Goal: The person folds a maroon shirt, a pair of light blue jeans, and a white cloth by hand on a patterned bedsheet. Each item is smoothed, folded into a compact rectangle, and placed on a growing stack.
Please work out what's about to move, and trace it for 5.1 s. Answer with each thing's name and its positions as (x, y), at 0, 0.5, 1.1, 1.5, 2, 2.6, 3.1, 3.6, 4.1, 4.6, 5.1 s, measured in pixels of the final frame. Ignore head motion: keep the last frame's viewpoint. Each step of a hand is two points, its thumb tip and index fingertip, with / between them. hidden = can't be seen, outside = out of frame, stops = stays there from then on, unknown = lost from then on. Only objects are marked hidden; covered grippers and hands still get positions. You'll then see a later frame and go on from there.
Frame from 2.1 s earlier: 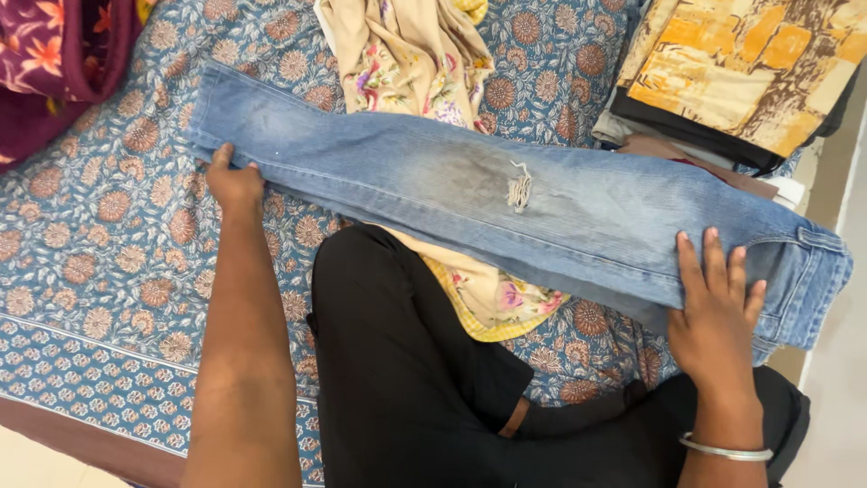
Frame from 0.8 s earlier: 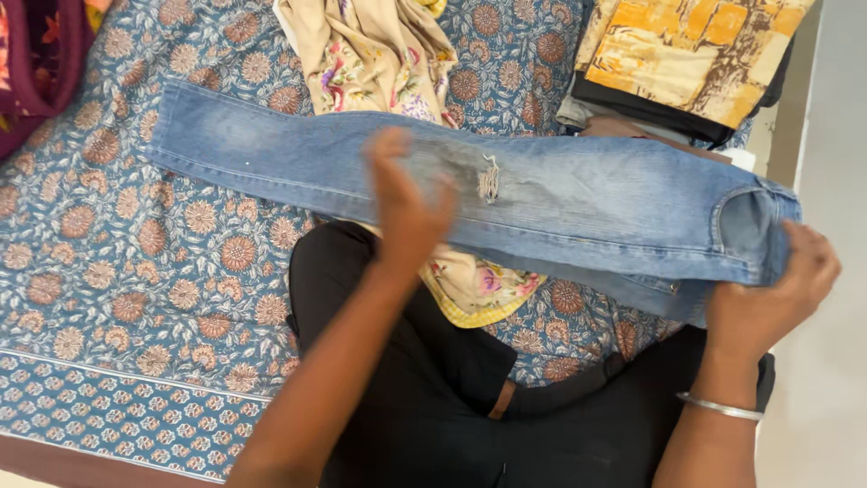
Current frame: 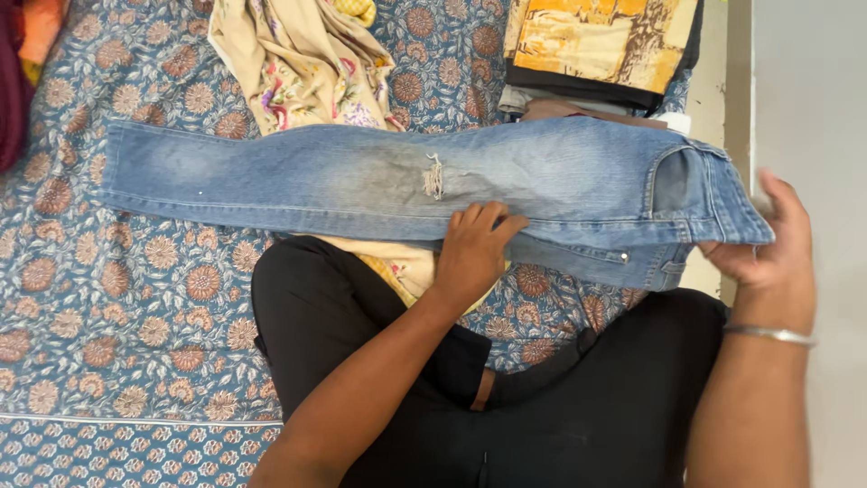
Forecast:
light blue jeans: (440, 183) (450, 175) (457, 191) (448, 190) (449, 197) (438, 193) (481, 192) (486, 192) (482, 197) (485, 193) (507, 194)
left hand: (496, 241)/(521, 221) (497, 248)/(513, 224) (502, 265)/(524, 241) (471, 234)/(468, 216) (212, 207)/(201, 230) (147, 162)/(125, 149) (291, 207)/(304, 194) (270, 215)/(274, 197) (260, 189)/(238, 175) (285, 179)/(244, 176) (258, 178)/(233, 191)
right hand: (762, 175)/(713, 170) (732, 240)/(727, 198) (744, 202)/(730, 178) (724, 220)/(747, 207) (577, 209)/(602, 176) (570, 205)/(596, 174) (573, 206)/(597, 174) (572, 206)/(594, 169) (574, 209)/(597, 172) (578, 209)/(601, 172) (392, 192)/(399, 166)

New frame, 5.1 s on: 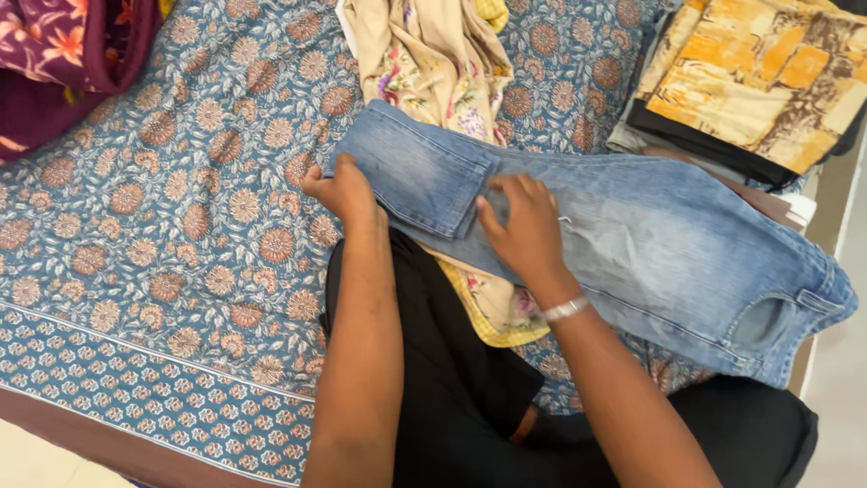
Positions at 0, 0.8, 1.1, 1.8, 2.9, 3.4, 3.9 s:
light blue jeans: (596, 237) (564, 236) (562, 233) (590, 232) (667, 265) (753, 280) (800, 304)
left hand: (345, 154)/(316, 161) (357, 157)/(327, 165) (360, 160)/(339, 153) (400, 161)/(383, 143) (521, 216)/(496, 211) (755, 297)/(740, 265) (755, 310)/(753, 286)
right hand: (480, 206)/(495, 181) (430, 194)/(452, 142) (412, 227)/(436, 170) (518, 264)/(511, 242) (593, 264)/(638, 214) (769, 273)/(744, 240) outside/(849, 335)

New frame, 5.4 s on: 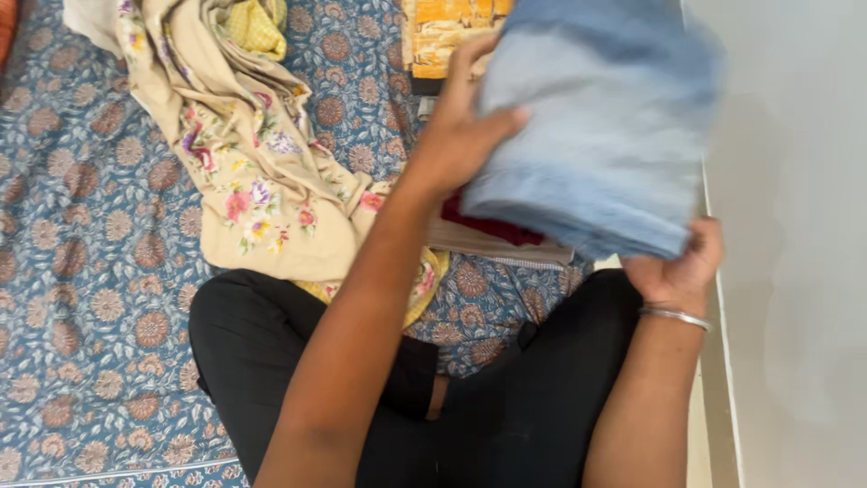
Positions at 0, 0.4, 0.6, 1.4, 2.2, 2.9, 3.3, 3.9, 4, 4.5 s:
light blue jeans: (596, 122) (514, 179) (519, 178) (513, 170) stops
white cloth with striped border: (92, 24) (92, 24) (92, 24) (92, 24) (92, 24) (92, 24) (92, 24) outside outside outside
left hand: (519, 129)/(487, 60) (460, 181)/(429, 135) (475, 176)/(428, 134) (505, 160)/(495, 106) (544, 26)/outside outside (451, 61)/(440, 15) (114, 55)/(107, 60) (121, 59)/(111, 62) (343, 103)/(348, 104)
right hand: (683, 218)/(646, 180) (593, 185)/(621, 150) (555, 184)/(610, 155) (536, 153)/(559, 110) (534, 154)/(555, 115) (531, 167)/(553, 128) (528, 156)/(550, 118) (465, 193)/(459, 180) (470, 191)/(464, 184) (468, 184)/(465, 170)

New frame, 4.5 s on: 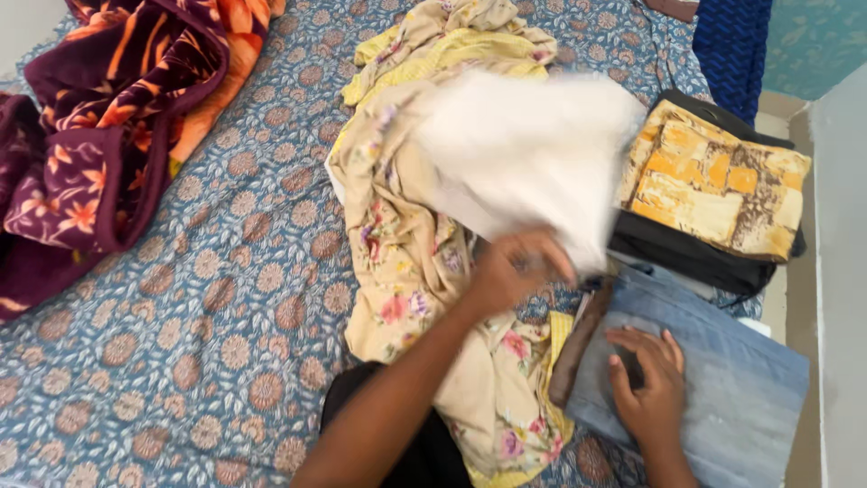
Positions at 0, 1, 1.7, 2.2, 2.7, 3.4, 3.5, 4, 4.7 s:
white cloth with striped border: (528, 156) (538, 377) (545, 437) (539, 419) (537, 454) outside (540, 477) outside outside
left hand: (549, 264)/(557, 270) (413, 343)/(411, 337) (563, 415)/(567, 360) (445, 334)/(452, 329) (327, 291)/(339, 296) (595, 437)/(600, 424) (565, 407)/(570, 401) outside/(440, 477) (563, 426)/(573, 412)
right hand: (617, 361)/(618, 346) (596, 441)/(584, 438) outside (631, 450)/(646, 432) (716, 473)/(716, 473) (603, 469)/(617, 434) (592, 478)/(603, 452) outside outside/(621, 447)

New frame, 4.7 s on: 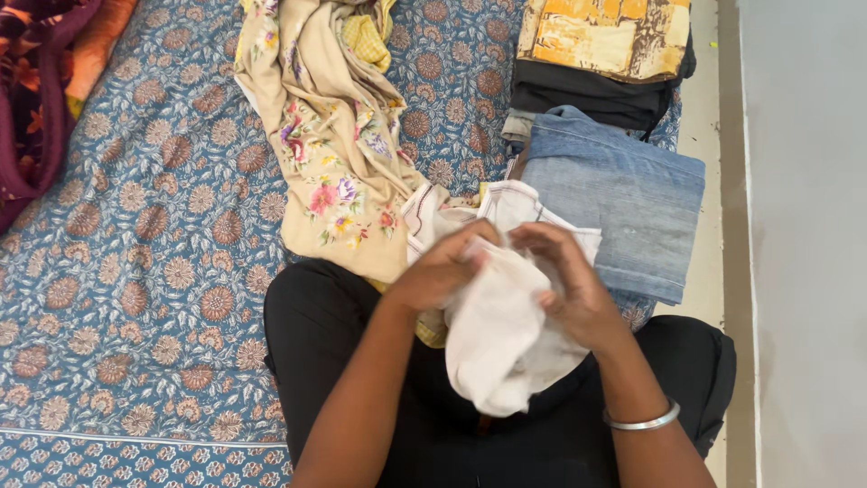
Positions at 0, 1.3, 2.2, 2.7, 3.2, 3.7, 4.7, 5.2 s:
white cloth with striped border: (504, 305) (545, 278) (547, 217) (508, 103) (509, 143) (513, 165) (564, 181) (559, 187)
left hand: (483, 251)/(495, 242) (375, 206)/(375, 208) (313, 144)/(372, 128) (298, 117)/(303, 98) (300, 187)/(313, 186) (272, 201)/(283, 183) (523, 255)/(507, 244) (532, 299)/(536, 284)
right hand: (534, 296)/(530, 252) (727, 275)/(732, 284) (838, 192)/(717, 134) (838, 142)/(814, 124) (759, 237)/(750, 240) (763, 282)/(761, 263) (514, 308)/(505, 295) (532, 280)/(567, 246)

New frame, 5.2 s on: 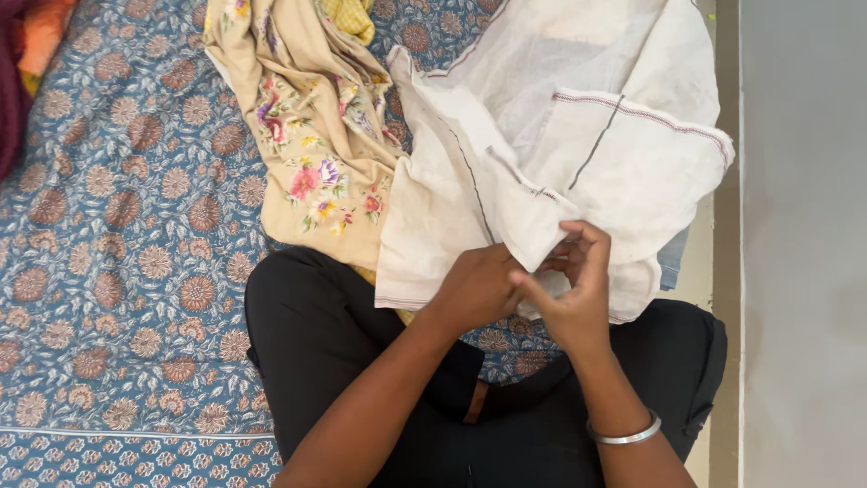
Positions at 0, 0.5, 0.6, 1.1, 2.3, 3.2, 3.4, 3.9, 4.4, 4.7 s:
white cloth with striped border: (555, 169) (556, 171) (556, 173) (548, 172) (562, 172) (557, 172) (552, 174) (553, 181) (563, 179) (568, 185)
left hand: (525, 288)/(529, 271) (519, 263)/(529, 239) (519, 262)/(529, 242) (502, 260)/(508, 241) (388, 198)/(393, 188) (489, 252)/(492, 238) (492, 256)/(501, 236) (491, 261)/(509, 240) (454, 247)/(449, 206) (372, 206)/(332, 179)
right hand: (525, 271)/(563, 235) (595, 237)/(596, 232) (576, 245)/(596, 209) (610, 220)/(612, 225) (510, 218)/(537, 203) (507, 256)/(505, 253) (511, 251)/(505, 256) (524, 248)/(499, 258) (645, 223)/(631, 224) (837, 250)/(812, 240)

